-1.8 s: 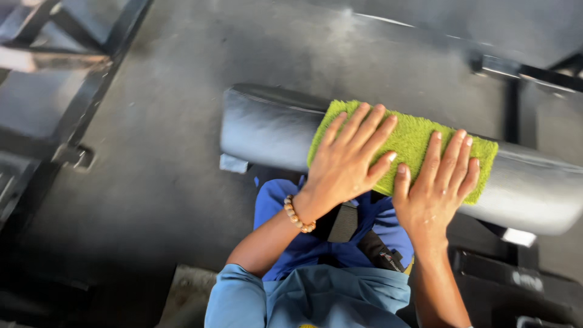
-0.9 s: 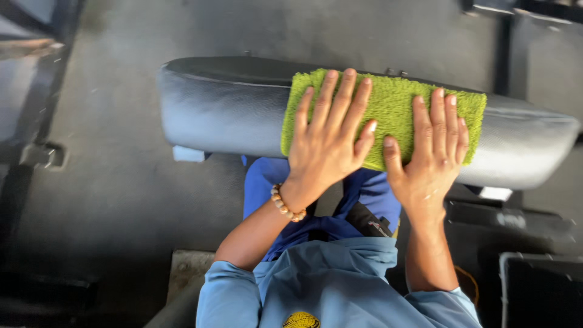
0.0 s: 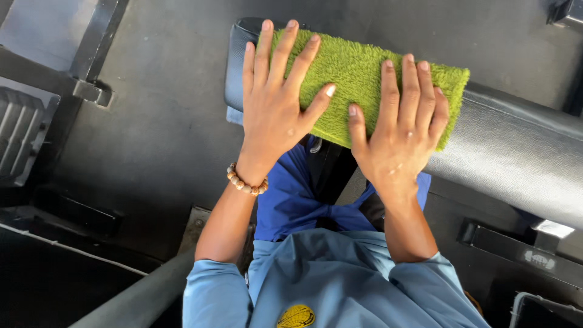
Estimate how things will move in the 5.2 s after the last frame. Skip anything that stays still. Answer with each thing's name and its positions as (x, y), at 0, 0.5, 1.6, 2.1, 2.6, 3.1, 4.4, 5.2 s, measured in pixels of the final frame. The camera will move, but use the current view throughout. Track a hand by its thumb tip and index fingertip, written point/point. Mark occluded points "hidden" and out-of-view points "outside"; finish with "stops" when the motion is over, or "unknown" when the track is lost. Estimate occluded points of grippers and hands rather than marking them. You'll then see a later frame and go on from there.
green microfiber cloth: (357, 91) (559, 148) (390, 108) (562, 148) (346, 95) (530, 159) (525, 156) (413, 121)
left hand: (336, 86)/(319, 38) (558, 158)/(566, 92) (375, 95)/(352, 49) (561, 152)/(581, 98) (333, 77)/(328, 34) (530, 160)/(542, 106) (521, 151)/(525, 97) (409, 113)/(405, 60)
right hand: (355, 103)/(389, 63) (576, 172)/outside (400, 126)/(437, 81) (579, 170)/outside (345, 112)/(381, 70) (541, 185)/outside (534, 171)/outside (417, 139)/(474, 105)

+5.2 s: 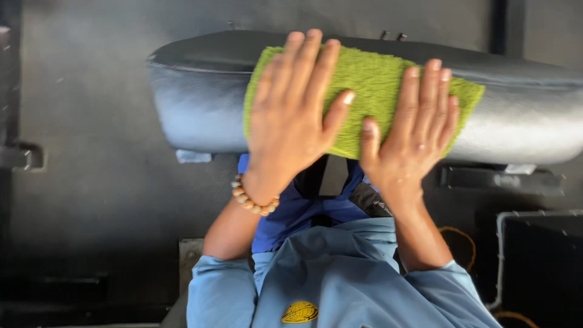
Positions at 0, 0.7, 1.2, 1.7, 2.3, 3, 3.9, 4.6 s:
green microfiber cloth: (361, 103) (386, 115) (541, 110) (265, 98) (446, 96) (318, 105) (517, 122) (240, 111)
left hand: (354, 96)/(333, 41) (372, 111)/(349, 59) (546, 120)/(550, 58) (236, 79)/(214, 52) (449, 90)/(417, 42) (288, 101)/(258, 61) (534, 113)/(494, 70) (197, 98)/(178, 71)
right hand: (369, 120)/(414, 70) (396, 129)/(422, 83) outside (270, 100)/(288, 59) (472, 93)/(485, 61) (333, 98)/(350, 52) (559, 119)/(580, 86) (238, 99)/(258, 58)

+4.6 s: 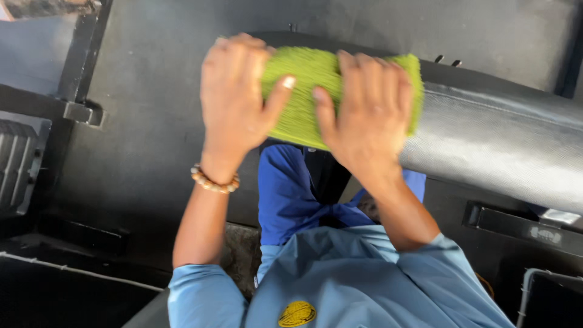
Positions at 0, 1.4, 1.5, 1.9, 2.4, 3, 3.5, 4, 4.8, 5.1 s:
green microfiber cloth: (317, 97) (381, 113) (341, 106) (435, 127) (580, 151) (313, 98) (481, 147) outside (359, 118) (578, 164)
left hand: (290, 78)/(273, 55) (356, 102)/(336, 70) (313, 89)/(297, 58) (417, 117)/(387, 85) outside (287, 80)/(268, 50) (463, 145)/(443, 91) outside/(573, 103) (342, 97)/(323, 65) (568, 160)/(554, 105)
right hand: (319, 87)/(342, 55) (393, 109)/(423, 67) (347, 99)/(377, 57) (446, 119)/(472, 82) outside (322, 95)/(350, 54) (518, 147)/(545, 108) outside (368, 118)/(391, 78) outside

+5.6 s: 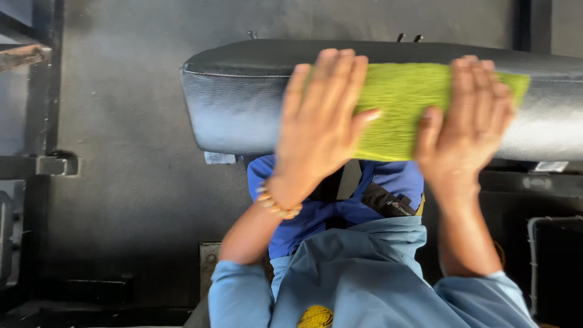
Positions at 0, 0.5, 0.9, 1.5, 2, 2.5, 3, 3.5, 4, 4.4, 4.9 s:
green microfiber cloth: (407, 110) (288, 113) (542, 112) (396, 102) (293, 114) (559, 122) (388, 100) (317, 97) outside (413, 100) (285, 114)
left hand: (382, 113)/(362, 59) (236, 85)/(220, 64) (560, 94)/(503, 70) (388, 87)/(340, 79) (275, 88)/(234, 64) outside/(549, 52) (373, 77)/(344, 42) (298, 63)/(271, 24) outside (405, 85)/(381, 30) (229, 84)/(202, 47)
right hand: (435, 108)/(458, 62) (301, 115)/(315, 62) (577, 100)/outside (417, 92)/(433, 46) (302, 116)/(316, 67) outside (413, 89)/(436, 45) (314, 108)/(342, 49) outside (439, 99)/(465, 54) (293, 117)/(301, 66)

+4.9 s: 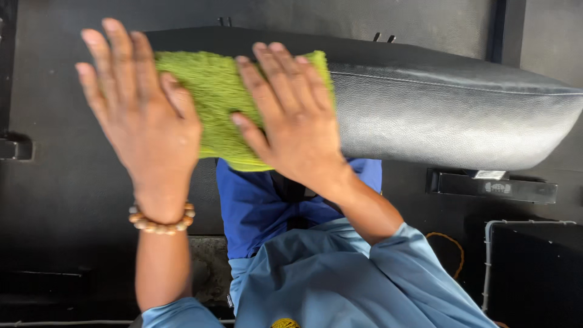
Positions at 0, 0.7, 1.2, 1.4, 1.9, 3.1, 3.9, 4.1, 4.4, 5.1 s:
green microfiber cloth: (228, 109) (475, 123) (181, 132) (302, 136) (355, 139) (295, 122) (482, 151) (461, 144) (287, 126) (413, 149)
left hand: (165, 73)/(137, 31) (481, 116)/(468, 53) (125, 120)/(80, 76) (273, 125)/(243, 76) (337, 126)/(321, 76) (214, 103)/(229, 120) (513, 167)/(500, 202) (477, 157)/(467, 187) (226, 108)/(249, 124) (394, 152)/(399, 186)
right hand: (232, 113)/(241, 59) (523, 106)/(541, 70) (171, 124)/(173, 69) (323, 121)/(327, 75) (425, 157)/(393, 113) (374, 138)/(327, 89) (557, 193)/(546, 159) (535, 175)/(514, 136) (360, 133)/(302, 94) (534, 173)/(450, 124)

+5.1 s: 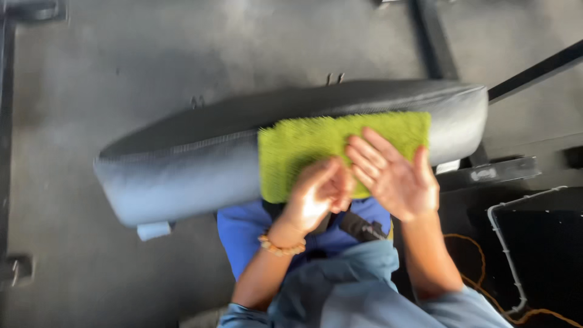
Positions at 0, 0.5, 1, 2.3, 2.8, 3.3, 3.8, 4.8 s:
green microfiber cloth: (344, 156) (254, 171) (203, 187) (278, 184) (345, 174) (148, 219) (381, 167) (286, 192)
left hand: (332, 162)/(346, 187) (222, 177)/(237, 192) (175, 187)/(196, 199) (269, 195)/(272, 209) (337, 188)/(340, 208) (102, 231)/(119, 252) (397, 173)/(396, 194) (277, 209)/(281, 212)
right hand: (429, 146)/(364, 130) (315, 159)/(265, 144) (265, 167)/(207, 161) (350, 169)/(292, 158) (425, 169)/(375, 152) (193, 203)/(153, 191) (455, 166)/(408, 149) (343, 181)/(300, 163)

